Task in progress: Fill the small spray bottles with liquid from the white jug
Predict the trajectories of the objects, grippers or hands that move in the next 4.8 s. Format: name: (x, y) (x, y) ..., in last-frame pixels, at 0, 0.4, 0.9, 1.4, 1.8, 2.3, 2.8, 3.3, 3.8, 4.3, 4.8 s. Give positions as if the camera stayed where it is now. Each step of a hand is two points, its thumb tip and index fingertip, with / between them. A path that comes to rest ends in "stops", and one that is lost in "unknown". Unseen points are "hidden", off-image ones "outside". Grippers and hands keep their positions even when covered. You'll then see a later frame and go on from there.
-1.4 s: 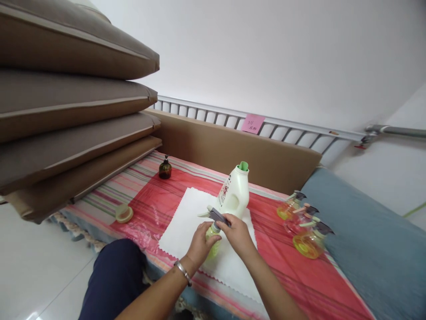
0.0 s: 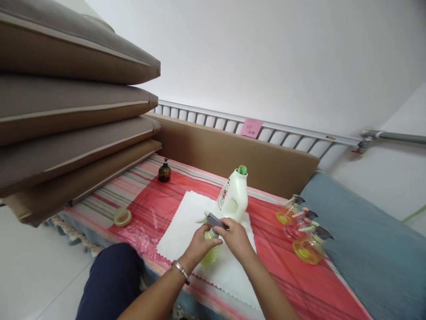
left hand: (220, 238)/(218, 226) (220, 238)/(218, 225) (220, 237)/(218, 224) (218, 236)/(219, 229) (219, 235)/(217, 226) (219, 236)/(219, 230) (220, 236)/(221, 229) (219, 236)/(217, 226) (221, 236)/(216, 225) (218, 236)/(217, 231) (196, 235)/(195, 226)

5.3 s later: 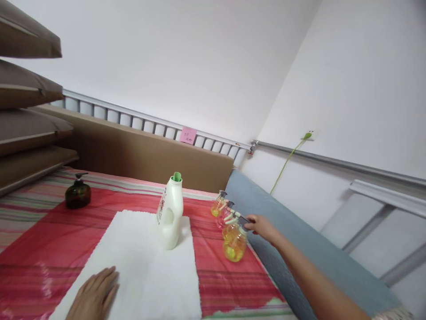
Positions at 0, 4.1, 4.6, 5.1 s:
gray trigger spray head: (242, 221) (248, 229) stops
dark green round bottle: (78, 196) (136, 260) (139, 256) (137, 254)
black pump head with tube: (80, 177) (145, 241) (149, 241) (146, 236)
left hand: (118, 290)/(119, 274) (139, 260)/(140, 238) (136, 256)/(136, 236) (135, 257)/(137, 236)
right hand: (241, 221)/(244, 226) (181, 267)/(180, 257) (133, 246)/(146, 238) (133, 248)/(140, 234)

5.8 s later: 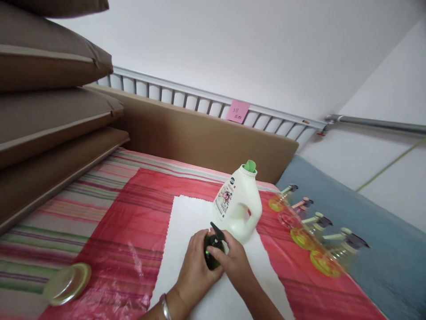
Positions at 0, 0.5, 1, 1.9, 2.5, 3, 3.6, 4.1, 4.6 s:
dark green round bottle: (212, 253) (212, 251) (210, 250) (211, 253) (211, 250) (212, 250) (214, 255) (204, 260) (206, 258)
black pump head with tube: (218, 235) (219, 235) (216, 232) (221, 238) (220, 233) (218, 229) (221, 241) (174, 221) (195, 234)
left hand: (217, 258)/(210, 231) (216, 259)/(206, 230) (214, 256)/(204, 229) (216, 261)/(207, 229) (216, 261)/(205, 226) (218, 263)/(205, 228) (223, 275)/(215, 229) (187, 226)/(188, 220) (204, 245)/(203, 234)
right hand: (211, 244)/(210, 233) (214, 244)/(214, 236) (211, 242)/(212, 236) (211, 244)/(215, 236) (213, 245)/(212, 228) (213, 243)/(213, 224) (214, 251)/(213, 233) (204, 267)/(208, 235) (203, 270)/(210, 230)

